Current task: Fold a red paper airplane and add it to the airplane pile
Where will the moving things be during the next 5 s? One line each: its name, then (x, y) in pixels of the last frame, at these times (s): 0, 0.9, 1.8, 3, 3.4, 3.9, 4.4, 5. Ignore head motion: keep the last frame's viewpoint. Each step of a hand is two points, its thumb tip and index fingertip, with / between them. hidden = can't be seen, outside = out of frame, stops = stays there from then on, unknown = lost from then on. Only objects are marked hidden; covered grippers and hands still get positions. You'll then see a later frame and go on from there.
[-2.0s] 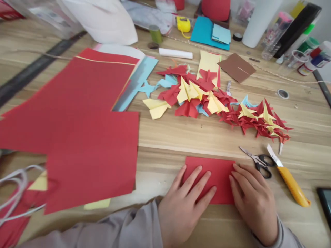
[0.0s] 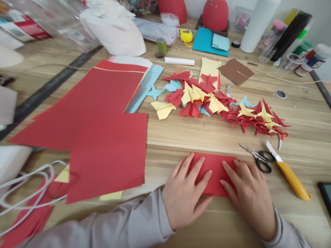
small red paper sheet: (213, 174) (214, 173) (213, 171) (213, 168) (213, 155) (221, 150) (222, 149) (224, 150)
left hand: (211, 198)/(212, 172) (209, 188)/(222, 175) (210, 210)/(225, 192) (224, 223)/(232, 194) (213, 202)/(228, 181) (208, 181)/(214, 172) (217, 186)/(215, 167) (211, 165)/(212, 149)
right hand: (223, 179)/(223, 165) (224, 177)/(224, 164) (229, 174)/(223, 161) (228, 170)/(223, 159) (230, 169)/(221, 164) (227, 174)/(220, 168) (216, 178)/(213, 166) (218, 178)/(213, 168)

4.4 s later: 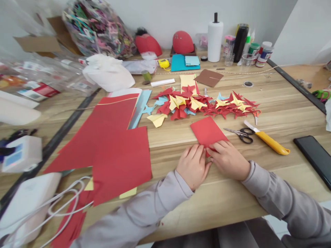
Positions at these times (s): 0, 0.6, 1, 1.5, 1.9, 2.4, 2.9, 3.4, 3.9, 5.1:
small red paper sheet: (209, 135) (211, 135) (211, 136) (211, 136) (210, 134) (209, 134) (218, 130) (218, 134) (218, 134) (205, 140)
left hand: (211, 163)/(208, 151) (204, 149)/(202, 138) (200, 140)/(198, 130) (196, 131)/(195, 123) (208, 151)/(210, 144) (208, 155)/(211, 150) (195, 136)/(187, 120) (200, 136)/(197, 128) (202, 137)/(198, 130) (197, 139)/(198, 139)
right hand: (210, 159)/(207, 151) (211, 157)/(207, 153) (210, 157)/(207, 154) (210, 158)/(207, 153) (212, 157)/(209, 155) (213, 154)/(210, 147) (239, 127)/(234, 129) (233, 127)/(232, 128) (230, 130)/(232, 128) (211, 157)/(210, 155)

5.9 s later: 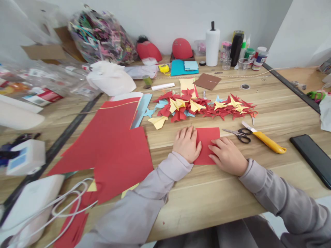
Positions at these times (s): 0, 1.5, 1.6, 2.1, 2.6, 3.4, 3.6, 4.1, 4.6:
left hand: (200, 141)/(197, 130) (204, 166)/(201, 156) (203, 165)/(201, 156) (203, 160)/(197, 147) (201, 150)/(195, 137) (205, 177)/(201, 166) stops
right hand: (210, 155)/(208, 148) (196, 147)/(195, 142) (196, 143)/(195, 140) (200, 136)/(194, 131) (198, 136)/(194, 132) (199, 135)/(195, 134) (197, 143)/(194, 137) (196, 136)/(195, 133) (195, 144)/(194, 141)

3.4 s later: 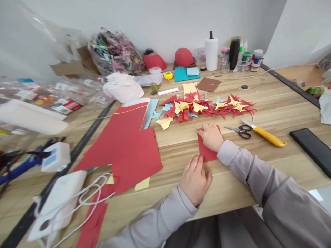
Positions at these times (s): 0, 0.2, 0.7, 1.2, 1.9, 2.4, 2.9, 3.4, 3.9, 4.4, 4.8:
small red paper sheet: (209, 146) (211, 143) (210, 145) (210, 141) (214, 150) (218, 157) (210, 131) (193, 129) (187, 126) (186, 127) (191, 131)
yellow utility knife: (266, 135) (266, 135) (266, 135) (266, 135) (266, 135) (266, 135) (266, 135) (259, 130) (225, 121) (226, 127) (227, 137)
left hand: (209, 170)/(205, 161) (209, 170)/(204, 161) (208, 170)/(205, 162) (208, 170)/(206, 162) (200, 163)/(200, 158) (213, 167)/(209, 155) (201, 131)/(186, 125) (194, 128)/(191, 123) (186, 125)/(185, 122) (184, 124)/(184, 122) (194, 130)/(188, 125)
right hand: (202, 133)/(198, 133) (200, 140)/(197, 135) (200, 134)/(198, 132) (199, 141)/(198, 139) (209, 144)/(208, 142) (212, 147)/(215, 133) (222, 127)/(220, 126) (255, 129)/(258, 121) (228, 126)/(222, 114) (227, 133)/(216, 124) (224, 139)/(218, 134)

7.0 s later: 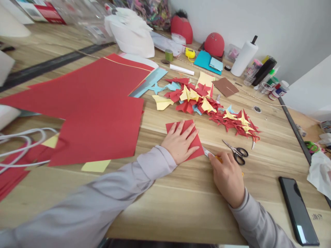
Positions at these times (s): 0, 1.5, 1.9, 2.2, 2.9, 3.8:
yellow utility knife: (221, 162) (219, 153) (218, 151) (217, 150) (212, 142) (212, 137)
left hand: (197, 147)/(199, 130) (197, 147)/(198, 130) (199, 146)/(197, 127) (199, 147)/(196, 127) (200, 147)/(195, 124) (199, 146)/(195, 124)
right hand: (217, 162)/(209, 155) (212, 151)/(206, 143) (210, 148)/(205, 140) (210, 147)/(205, 139) (207, 141)/(202, 132) (208, 136)/(204, 128)

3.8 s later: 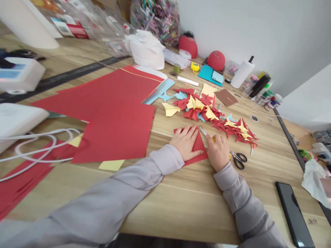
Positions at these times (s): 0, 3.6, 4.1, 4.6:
small red paper sheet: (192, 145) (191, 146) (191, 146) (207, 156)
red paper half sheet: hidden (143, 139) (140, 123) (143, 130)
yellow utility knife: (215, 142) (262, 177) stops
left hand: (202, 151)/(198, 130) (160, 134)/(156, 122) (146, 136)/(156, 129) (198, 178)/(204, 161)

